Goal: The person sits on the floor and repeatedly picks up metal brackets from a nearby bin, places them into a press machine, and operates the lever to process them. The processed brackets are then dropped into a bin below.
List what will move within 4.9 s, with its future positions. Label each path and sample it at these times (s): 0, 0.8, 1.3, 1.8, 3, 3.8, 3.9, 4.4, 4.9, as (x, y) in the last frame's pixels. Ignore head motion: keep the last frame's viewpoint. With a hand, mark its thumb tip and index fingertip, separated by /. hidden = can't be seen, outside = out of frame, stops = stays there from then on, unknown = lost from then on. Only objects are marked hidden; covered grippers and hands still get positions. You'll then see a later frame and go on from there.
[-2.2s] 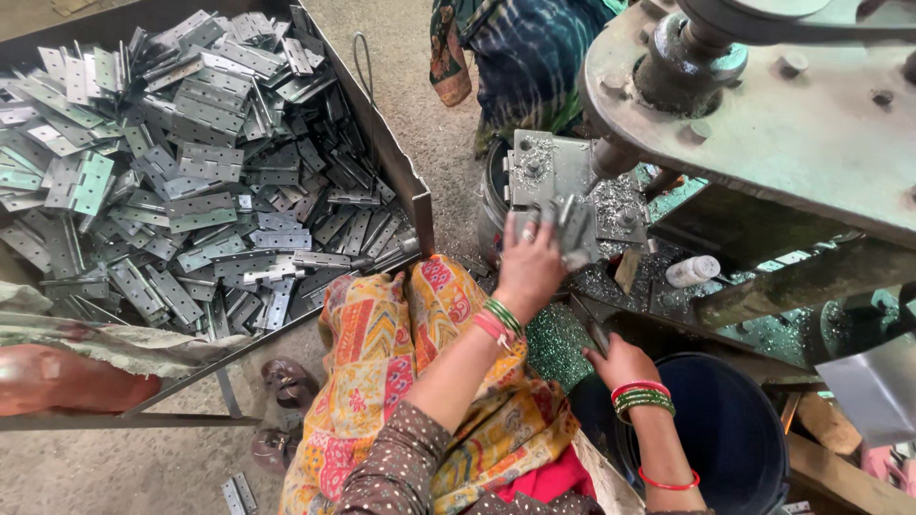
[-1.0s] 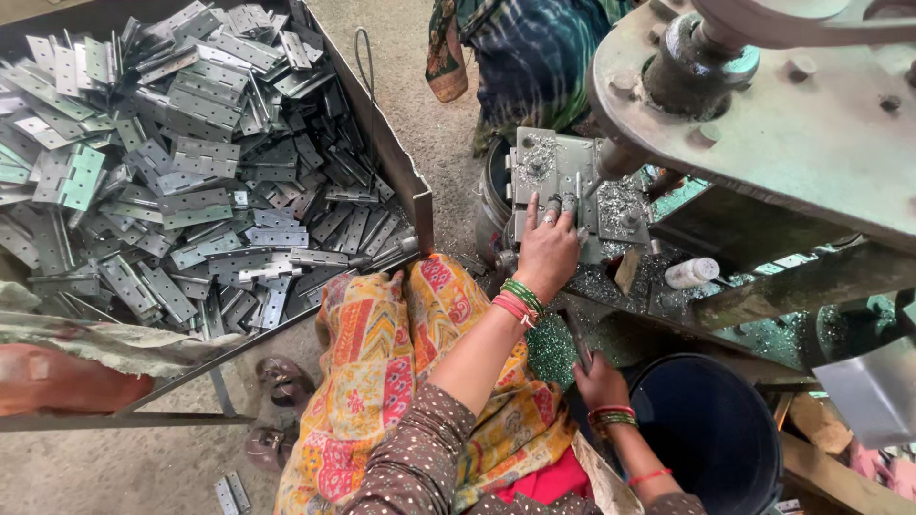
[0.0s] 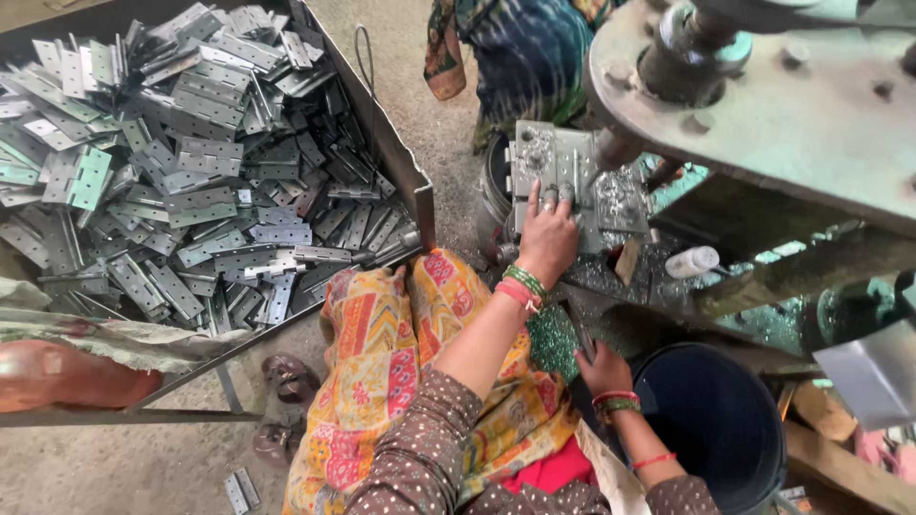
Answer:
steel hinge bracket: hidden hidden hidden hidden (381, 216) (512, 182) (551, 215) (569, 227) (567, 212)
metal press lever: (585, 340) (577, 349) (595, 334) (607, 339) (603, 335) (588, 334) (588, 333) (587, 336) (581, 347)
left hand: (569, 228)/(565, 221) (565, 227)/(561, 223) (412, 218)/(415, 207) (352, 208)/(342, 183) (382, 231)/(384, 219) (512, 215)/(512, 207) (548, 248)/(554, 222) (575, 253)/(566, 231) (565, 245)/(561, 231)
right hand: (574, 352)/(589, 354) (568, 362)/(585, 357) (585, 356)/(607, 367) (594, 359)/(611, 367) (587, 352)/(605, 365) (576, 348)/(598, 353) (576, 347)/(598, 352) (576, 350)/(596, 352) (569, 356)/(586, 356)

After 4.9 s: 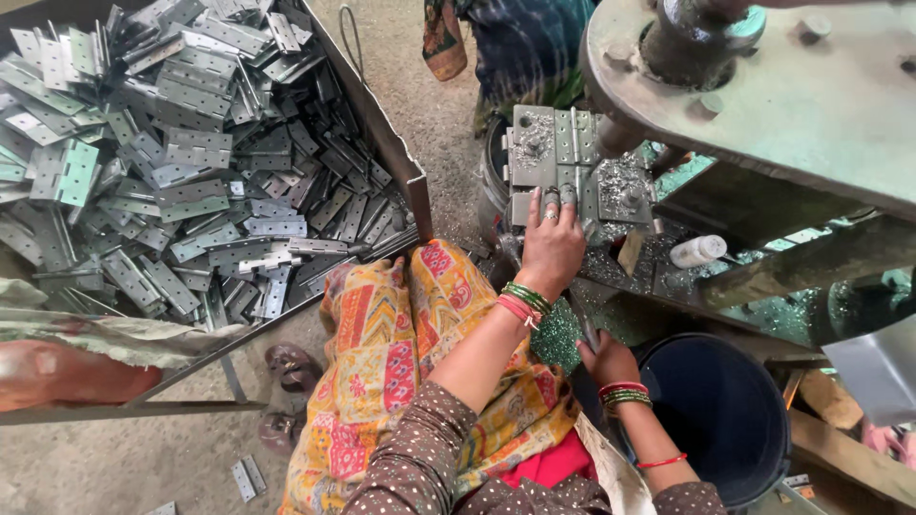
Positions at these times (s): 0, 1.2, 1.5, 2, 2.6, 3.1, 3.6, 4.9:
steel hinge bracket: (575, 139) (573, 120) (571, 117) (571, 114) hidden hidden hidden hidden
steel hinge bracket: (574, 193) (572, 174) (572, 173) (572, 167) (579, 152) stops
metal press lever: (588, 332) (586, 329) (592, 320) (580, 323) (590, 332) (597, 313) (595, 315) (586, 331)
left hand: (572, 229)/(567, 214) (577, 210)/(568, 207) (579, 214)/(566, 207) (569, 219)/(562, 211) (579, 205)/(570, 197) (575, 202)/(569, 193) (576, 203)/(568, 192) (583, 189)/(566, 184)

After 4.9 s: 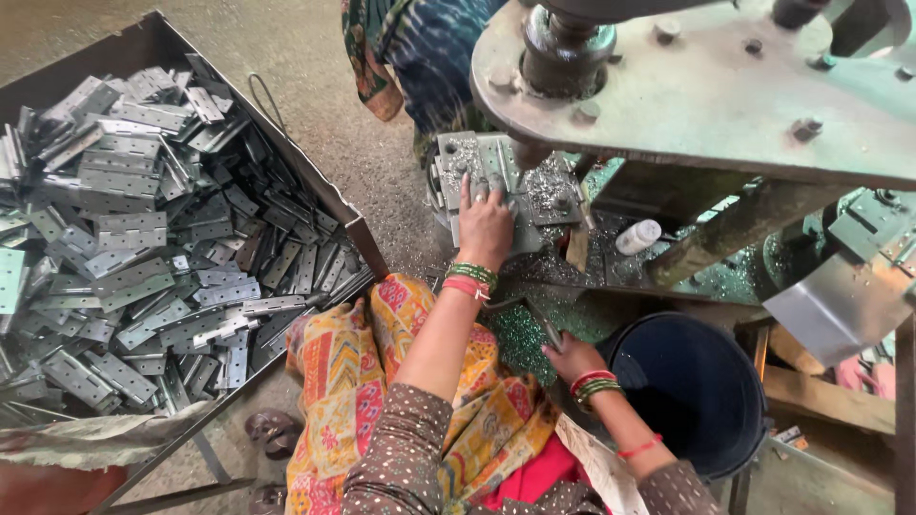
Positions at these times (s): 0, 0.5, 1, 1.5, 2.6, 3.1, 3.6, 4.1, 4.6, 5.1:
steel hinge bracket: (498, 169) (516, 244) (491, 222) (504, 223) (500, 199) (498, 178) (500, 175) (498, 161) (503, 154) (511, 164)
metal press lever: (552, 335) (543, 320) (540, 327) (547, 323) (541, 337) (550, 316) (551, 323) (547, 319) (550, 332) (563, 322)
left hand: (514, 202)/(499, 200) (514, 264)/(513, 259) (490, 234)/(488, 208) (517, 251)/(500, 215) (511, 229)/(501, 216) (514, 221)/(498, 214) (513, 218)/(500, 210) (507, 216)/(497, 215) (515, 206)/(505, 203) (407, 239)/(404, 227)

